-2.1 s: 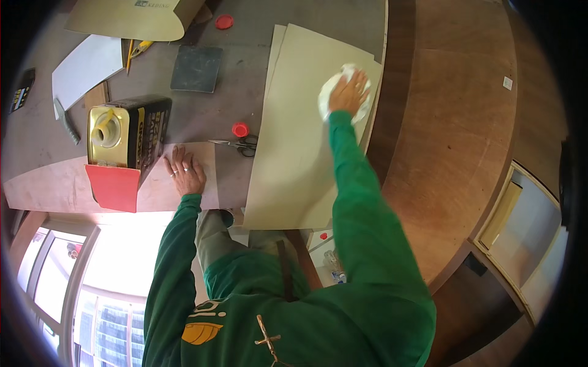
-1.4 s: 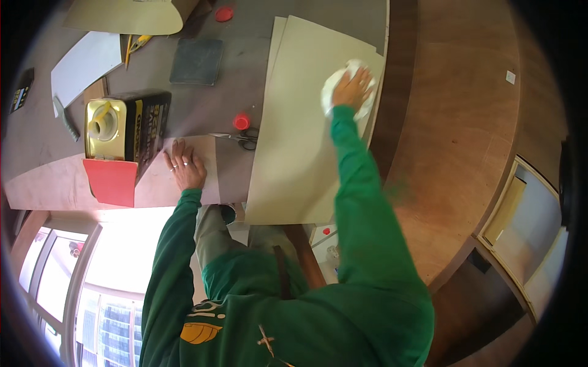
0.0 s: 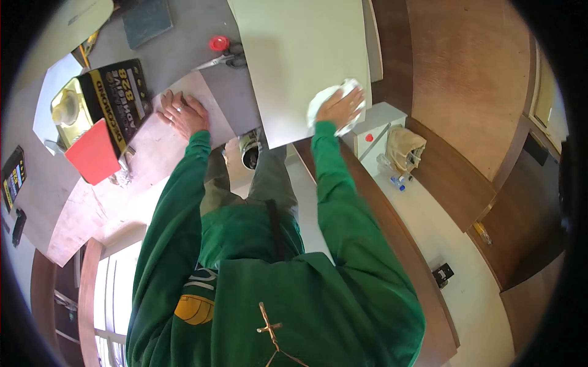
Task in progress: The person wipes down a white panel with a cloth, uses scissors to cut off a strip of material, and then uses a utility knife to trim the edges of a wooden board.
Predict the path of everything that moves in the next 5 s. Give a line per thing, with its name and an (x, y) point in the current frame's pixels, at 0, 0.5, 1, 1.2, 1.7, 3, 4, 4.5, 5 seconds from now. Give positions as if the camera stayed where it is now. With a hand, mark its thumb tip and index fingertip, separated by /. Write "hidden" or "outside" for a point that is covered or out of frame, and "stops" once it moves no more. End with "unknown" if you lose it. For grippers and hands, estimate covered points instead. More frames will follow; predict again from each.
white cloth: (335, 107) (330, 107) (300, 35) outside (284, 73) (98, 203) (99, 180) (99, 180) hidden
white laminated plywood panel: (303, 55) (303, 55) (303, 55) (303, 55) (303, 55) (303, 55) (303, 55) (334, 42) (432, 85)
black-handled scissors: (227, 58) (227, 58) (227, 58) (227, 58) (227, 58) (227, 58) (266, 68) (369, 118) (362, 130)
left hand: (190, 97)/(180, 92) (193, 95)/(183, 90) (191, 101)/(181, 96) (189, 100)/(180, 96) (189, 101)/(179, 96) (97, 212)/(95, 211) (232, 130)/(228, 121) (225, 100)/(228, 108) (304, 29)/(285, 15)
right hand: (341, 92)/(360, 88) (333, 89)/(353, 84) (288, 19)/(305, 1) outside (265, 77)/(259, 54) (230, 81)/(218, 65) (268, 68)/(267, 63) (372, 114)/(369, 110) (367, 134)/(357, 127)

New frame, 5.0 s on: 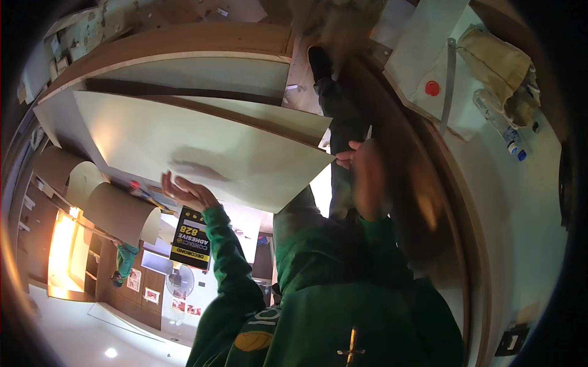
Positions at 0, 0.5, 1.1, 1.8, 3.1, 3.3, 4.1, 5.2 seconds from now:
white laminated plywood panel: (207, 151) (232, 140) (202, 148) (197, 156) (206, 142) (206, 149) (225, 310) (245, 156)
black-handled scissors: (368, 138) (336, 175) (334, 156) (299, 108) hidden hidden hidden hidden
left hand: (177, 177)/(168, 173) (168, 149)/(159, 143) (171, 147)/(160, 142) (183, 133)/(168, 127) (122, 140)/(121, 138) (135, 165)/(139, 159) (234, 256)/(230, 244) (182, 180)/(170, 180)
right hand: (364, 156)/(350, 145) (318, 172)/(322, 158) (332, 164)/(331, 149) (285, 128)/(295, 106) (376, 124)/(380, 104) (387, 93)/(388, 65) unknown

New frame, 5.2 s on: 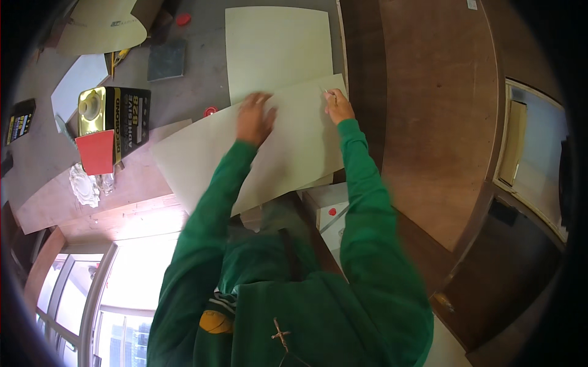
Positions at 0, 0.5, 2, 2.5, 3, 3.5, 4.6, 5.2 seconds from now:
white laminated plywood panel: (257, 147) (264, 150) (260, 142) (285, 155) (290, 172) (283, 164) (250, 159) (251, 160)
black-handled scissors: hidden hidden (337, 105) (363, 125) (349, 182) (333, 160) (325, 126) (325, 124)
left hand: (273, 109)/(270, 96) (309, 92)/(306, 81) (304, 99)/(295, 81) (313, 118)/(308, 103) (322, 150)/(313, 137) (321, 132)/(307, 124) (301, 101)/(295, 88) (327, 139)/(330, 142)
right hand: (328, 96)/(328, 94) (326, 105)/(325, 101) (340, 98)/(335, 104) (369, 122)/(362, 123) (356, 173)/(355, 178) (333, 154)/(335, 163) (322, 120)/(321, 123) (333, 123)/(330, 114)

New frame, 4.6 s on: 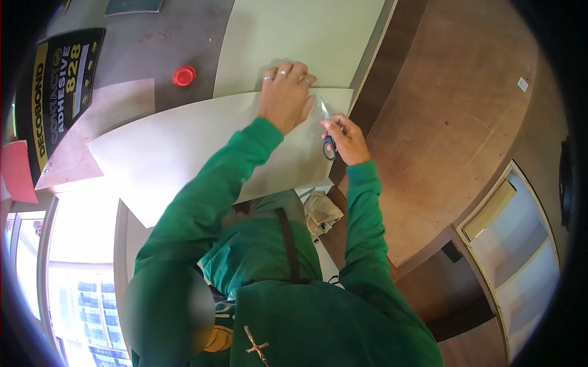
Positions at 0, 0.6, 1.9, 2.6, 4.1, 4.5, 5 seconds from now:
white laminated plywood panel: (225, 151) (225, 148) (256, 150) (261, 158) (218, 153) (215, 155) (213, 155)
black-handled scissors: (328, 130) (331, 131) (343, 167) (338, 159) (330, 101) (329, 101) (339, 100)
left hand: (314, 93)/(313, 75) (328, 150)/(327, 151) (306, 129)/(307, 111) (307, 136)/(307, 119) (293, 93)/(290, 73) (290, 93)/(290, 70) (295, 92)/(294, 68)
right hand: (327, 123)/(323, 124) (343, 136)/(340, 119) (339, 163)/(335, 167) (334, 156)/(333, 159) (327, 103)/(334, 105) stops

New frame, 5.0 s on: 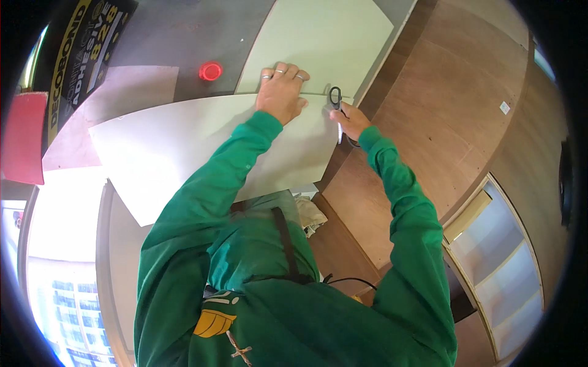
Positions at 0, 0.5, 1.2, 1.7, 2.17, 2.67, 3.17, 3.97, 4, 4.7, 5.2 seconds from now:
white laminated plywood panel: (221, 154) (222, 155) (222, 153) (263, 184) (265, 195) (254, 175) (234, 154) (226, 151) (226, 151) (221, 150) (220, 151)
black-handled scissors: (339, 112) (330, 110) (334, 115) (340, 186) (342, 198) (341, 168) (333, 131) (330, 113) (329, 113) (332, 109) (327, 109)
left hand: (304, 101)/(306, 79) (303, 102)/(305, 82) (298, 107)/(303, 92) (313, 167)/(317, 160) (316, 180)/(325, 172) (309, 149)/(316, 138) (297, 111)/(300, 98) (301, 107)/(308, 91) stops
right hand: (329, 114)/(332, 115) (329, 113)/(335, 112) (329, 117)/(333, 119) (335, 183)/(334, 184) (335, 196)/(334, 196) (337, 165)/(332, 166) (330, 126)/(327, 133) (325, 113)/(328, 117) (326, 113)/(328, 117) (328, 112)/(329, 110) (325, 113)/(332, 115)

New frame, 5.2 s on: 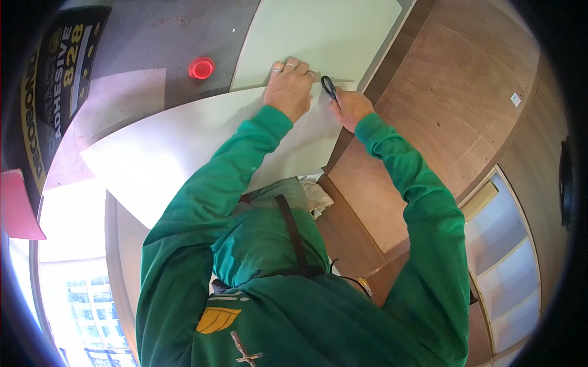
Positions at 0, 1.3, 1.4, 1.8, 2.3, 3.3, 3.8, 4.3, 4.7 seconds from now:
black-handled scissors: (334, 96) (342, 99) (341, 99) (345, 113) (335, 98) (336, 96) (338, 97) (337, 92) (334, 88)
left hand: (307, 96)/(313, 81) (310, 95)/(314, 81) (311, 94)/(313, 80) (320, 92)/(316, 79) (313, 88)/(313, 78) (346, 151)/(354, 154) (344, 127)/(353, 130) (347, 124)/(355, 126) (312, 130)/(310, 129)
right hand: (332, 101)/(339, 102) (331, 99)/(337, 103) (331, 99)/(337, 104) (339, 107)/(337, 115) (330, 98)/(330, 100) (327, 95)/(331, 98) (326, 95)/(336, 98) (326, 93)/(335, 95) (326, 92)/(337, 93)

